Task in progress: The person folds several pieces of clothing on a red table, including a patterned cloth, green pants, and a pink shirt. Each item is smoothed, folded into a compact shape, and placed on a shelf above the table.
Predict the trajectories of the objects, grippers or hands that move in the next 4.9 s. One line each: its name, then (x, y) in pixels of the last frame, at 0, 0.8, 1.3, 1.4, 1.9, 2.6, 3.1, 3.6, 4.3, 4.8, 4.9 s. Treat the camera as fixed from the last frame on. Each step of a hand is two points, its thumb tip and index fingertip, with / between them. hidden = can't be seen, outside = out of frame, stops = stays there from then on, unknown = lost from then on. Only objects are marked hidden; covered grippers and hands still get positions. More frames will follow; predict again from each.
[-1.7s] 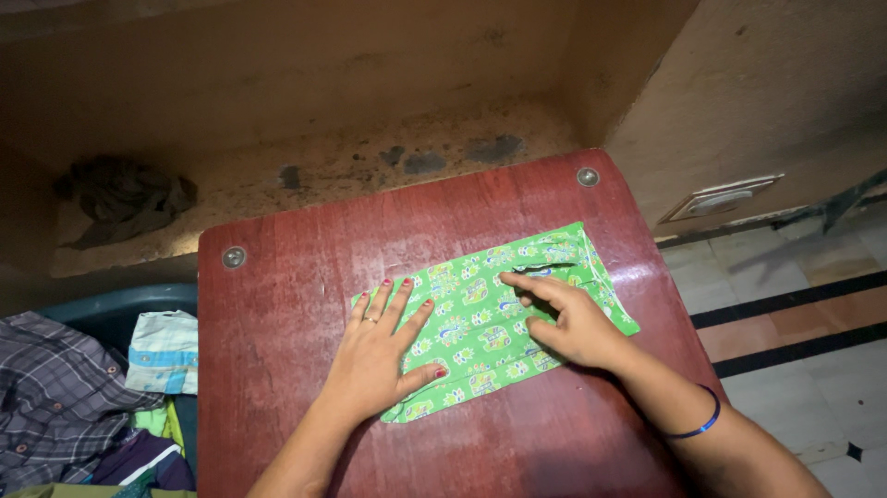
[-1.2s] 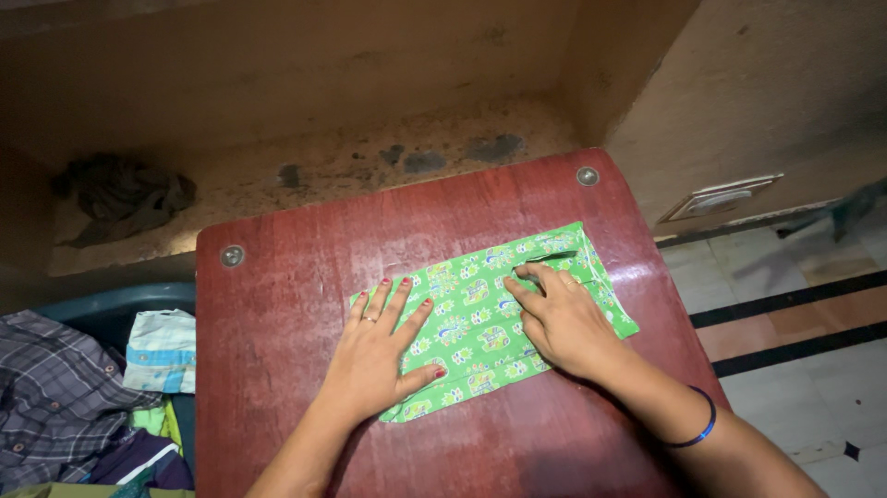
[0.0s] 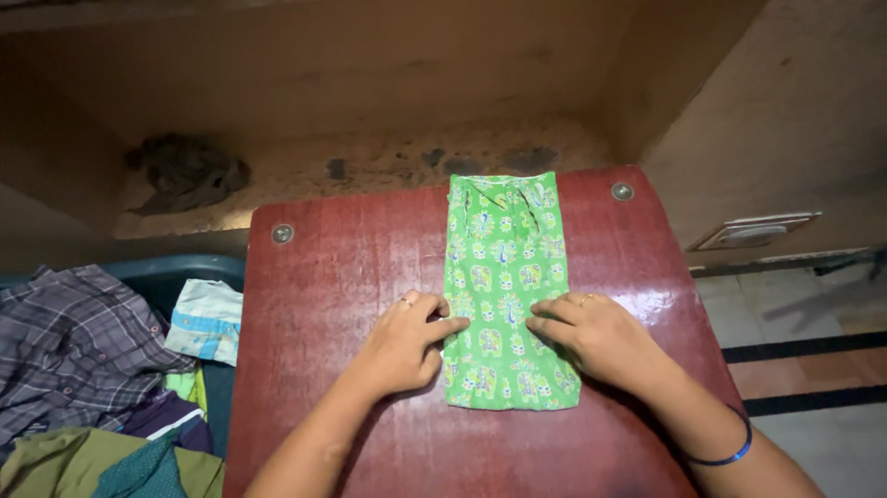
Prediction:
green patterned pants: (509, 290) (497, 309) (493, 304) (493, 304) (476, 307) (487, 313) (491, 312) (493, 313) (493, 308) (503, 310) (502, 309)
left hand: (430, 346)/(464, 326) (440, 318)/(451, 310) (456, 337)/(448, 290) (457, 335)/(446, 281) (453, 343)/(445, 283) (438, 316)/(435, 289) (456, 334)/(446, 304) (456, 341)/(453, 286) (483, 360)/(469, 289) (481, 358)/(479, 300) (481, 360)/(479, 302)
right hand: (554, 339)/(531, 319) (547, 340)/(541, 343) (537, 323)/(546, 277) (544, 310)/(569, 251) (474, 340)/(460, 292) (500, 284)/(503, 243) (510, 285)/(516, 277) (510, 275)/(508, 265) (468, 326)/(463, 281) (521, 264)/(534, 258) (519, 261)/(531, 256)

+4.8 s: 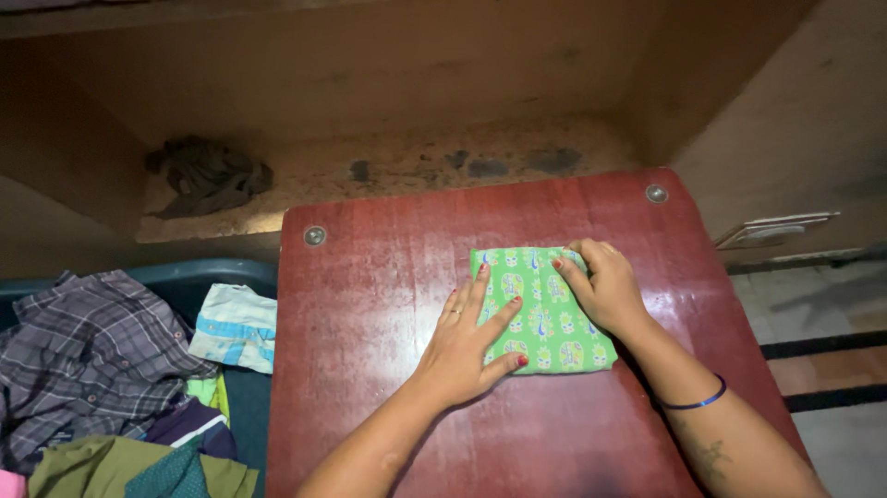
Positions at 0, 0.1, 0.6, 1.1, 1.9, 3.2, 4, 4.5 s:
green patterned pants: (542, 310) (541, 309) (535, 291) (540, 303) outside hidden hidden hidden
left hand: (524, 358)/(520, 300) (523, 360)/(519, 302) (522, 354)/(504, 299) (471, 318)/(484, 291) (389, 270)/(426, 261) (425, 277)/(442, 282) (443, 295)/(438, 269) (229, 341)/(227, 328)
right hand: (557, 264)/(569, 257) (555, 261)/(566, 256) (508, 344)/(509, 298) (535, 352)/(515, 310) outside outside (444, 374)/(431, 320) (455, 364)/(437, 313)

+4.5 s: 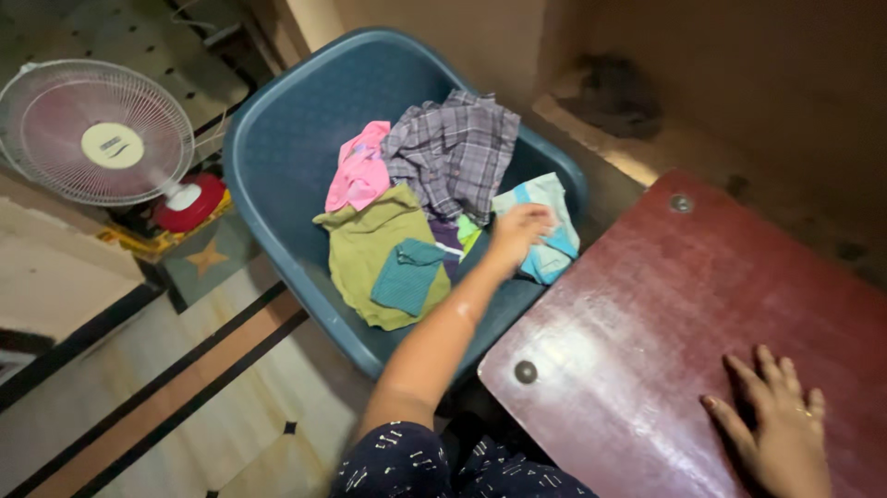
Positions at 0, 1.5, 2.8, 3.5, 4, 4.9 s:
pink shirt: (360, 169) (360, 169) (362, 100) outside outside outside
white and light blue garment: (546, 230) (572, 209) (489, 263) stops
left hand: (543, 220)/(549, 211) (581, 160)/(576, 171) (381, 75)/(364, 41) outside unknown
right hand: (707, 404)/(733, 355) (701, 398)/(731, 357) (708, 407)/(736, 369) outside outside outside

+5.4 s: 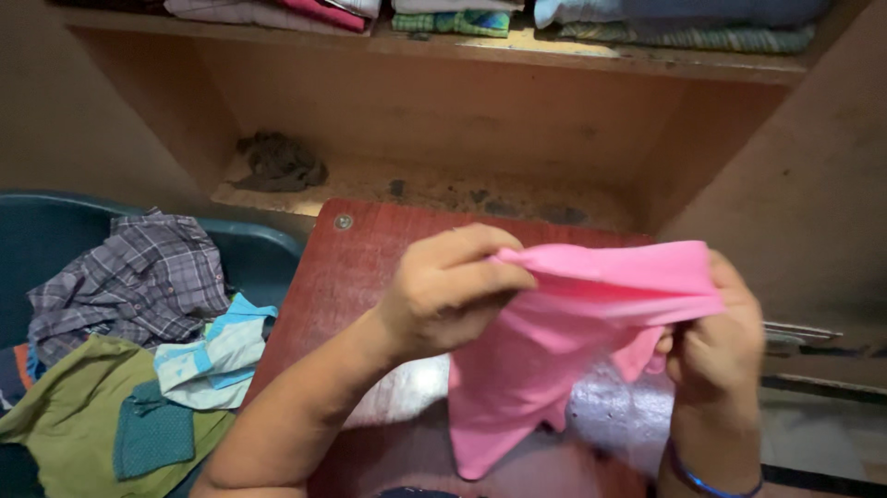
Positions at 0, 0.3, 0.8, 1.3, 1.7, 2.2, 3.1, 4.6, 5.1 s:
pink shirt: (561, 332) (744, 366) (556, 303) (549, 340) (526, 326) (499, 301) (454, 289) (452, 306) (445, 304)
left hand: (519, 286)/(531, 274) (543, 345)/(573, 342) (454, 283)/(448, 235) (487, 426)/(505, 369) (456, 346)/(465, 326) (457, 344)/(457, 306) (294, 268)/(308, 262) (288, 283)/(300, 275) (287, 281)/(297, 271)
right hand: (690, 269)/(667, 264) (647, 278)/(667, 252) (562, 276)/(625, 220) (580, 288)/(585, 244) (532, 315)/(544, 276) (506, 293)/(523, 257) (481, 304)/(483, 276) (557, 301)/(559, 291) (537, 331)/(540, 305)

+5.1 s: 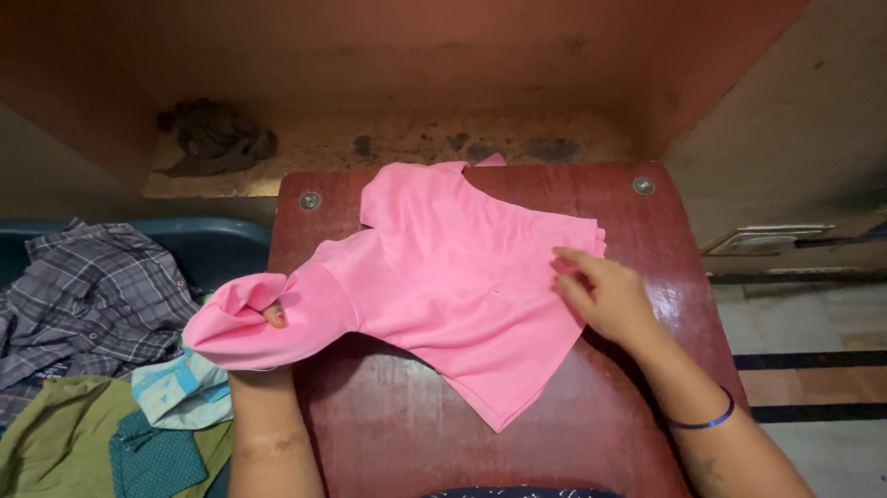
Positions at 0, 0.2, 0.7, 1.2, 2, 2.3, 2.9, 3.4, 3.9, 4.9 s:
pink shirt: (457, 277) (473, 266) (481, 278) (485, 284) (489, 247) (486, 247) (494, 247) (495, 245) (491, 248) (489, 254)
left hand: (267, 286)/(276, 272) (292, 294)/(295, 276) (311, 296)/(325, 287) (328, 329)/(339, 291) (378, 278)/(368, 268) (368, 268)/(364, 257) (428, 293)/(417, 266) (486, 363)/(489, 297) (482, 340)/(475, 302) (403, 289)/(390, 257)
right hand: (563, 285)/(562, 255) (581, 261)/(588, 227) (530, 404)/(546, 395) (553, 450)/(564, 434) (601, 282)/(598, 257) (620, 266)/(618, 253) (570, 282)/(564, 268) (563, 288)/(561, 276) (559, 288)/(557, 279) (577, 309)/(567, 305)

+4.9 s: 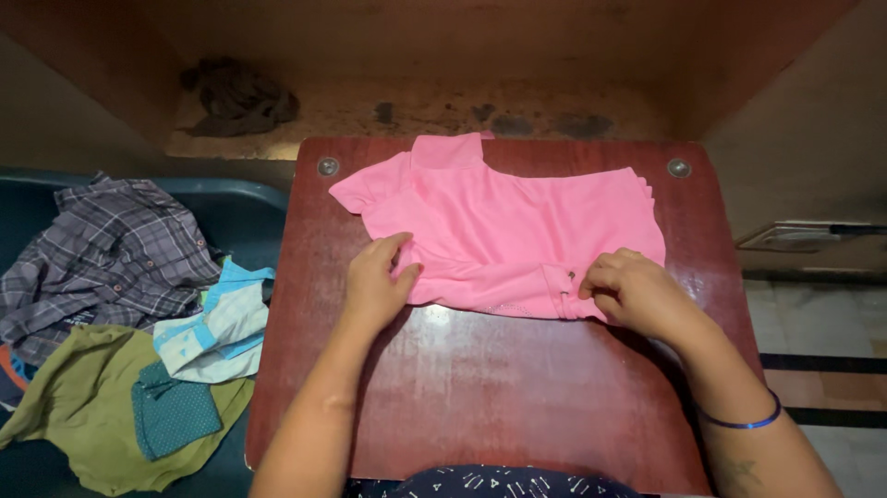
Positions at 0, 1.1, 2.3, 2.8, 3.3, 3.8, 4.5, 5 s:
pink shirt: (510, 235) (509, 255) (518, 257) (511, 261) (510, 262) (505, 259) (507, 258) (499, 257)
left hand: (419, 267)/(408, 233) (402, 274)/(408, 239) (419, 310)/(437, 272) (388, 302)/(413, 276) (404, 308)/(414, 306) (385, 309)/(384, 290) (372, 312)/(379, 302) (366, 310)/(378, 295)
right hand: (598, 298)/(588, 294) (601, 317)/(584, 313) (595, 286)/(584, 265) (581, 332)/(589, 308) (562, 294)/(558, 270) (565, 318)/(567, 263) (578, 310)/(577, 288) (571, 336)/(570, 309)

